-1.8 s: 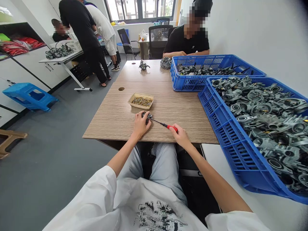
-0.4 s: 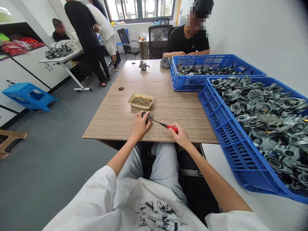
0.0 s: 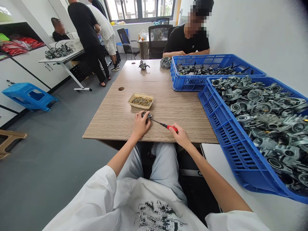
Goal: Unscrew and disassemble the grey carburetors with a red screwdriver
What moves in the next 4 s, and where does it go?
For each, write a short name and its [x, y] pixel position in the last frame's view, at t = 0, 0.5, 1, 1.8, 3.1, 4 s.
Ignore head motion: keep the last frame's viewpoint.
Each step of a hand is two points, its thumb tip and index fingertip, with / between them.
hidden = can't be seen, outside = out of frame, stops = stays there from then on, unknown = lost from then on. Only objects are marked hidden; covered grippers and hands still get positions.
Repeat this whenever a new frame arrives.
right hand: [170, 127]/[172, 132] [170, 127]/[171, 131] [172, 129]/[172, 125] [172, 131]/[170, 126] stops

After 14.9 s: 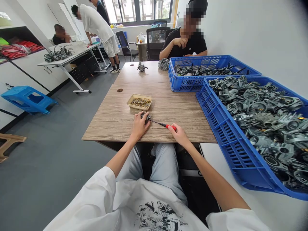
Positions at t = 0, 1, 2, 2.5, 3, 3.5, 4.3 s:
red-handled screwdriver: [164, 125] [184, 121] hidden hidden [225, 165] [183, 125] [167, 124]
right hand: [169, 126]/[173, 131] [191, 115]/[185, 118] unknown

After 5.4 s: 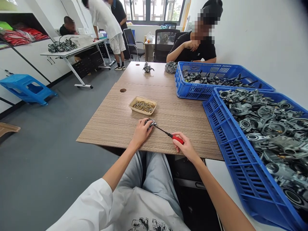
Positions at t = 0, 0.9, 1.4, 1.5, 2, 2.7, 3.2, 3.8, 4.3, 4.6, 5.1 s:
red-handled screwdriver: [170, 135] [170, 135] [169, 135] [169, 135] [170, 136] [176, 128] stops
grey carburetor: [151, 123] [151, 123] [150, 123] [150, 123] [151, 124] [151, 125] [154, 130] outside hidden hidden hidden
left hand: [152, 126]/[153, 121] [152, 126]/[153, 121] [152, 126]/[153, 121] [151, 126]/[153, 121] [152, 127]/[154, 120] [153, 127]/[151, 121] [149, 125]/[153, 128] stops
right hand: [173, 139]/[172, 136] [173, 139]/[171, 136] [171, 140]/[171, 137] [171, 140]/[171, 137] [173, 138]/[172, 138] [179, 134]/[177, 130] [149, 136]/[155, 123] [254, 204]/outside unknown

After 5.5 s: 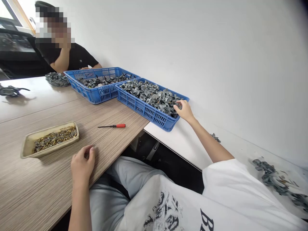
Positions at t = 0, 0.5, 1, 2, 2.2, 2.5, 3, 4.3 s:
grey carburetor: hidden [163, 105] [164, 104] [198, 123] [197, 120] [141, 133] [94, 140] [92, 142]
left hand: [93, 149]/[93, 147] [93, 149]/[94, 147] [93, 148]/[94, 147] [94, 148]/[94, 148] [104, 147]/[101, 144] [129, 136]/[136, 131] [86, 137]/[91, 138] [96, 142]/[90, 138]
right hand: [175, 106]/[176, 103] [157, 108]/[163, 102] [159, 105]/[162, 102] [193, 119]/[200, 120] [190, 119]/[196, 116] [139, 136]/[142, 127] [99, 148]/[96, 128] [96, 139]/[100, 143]

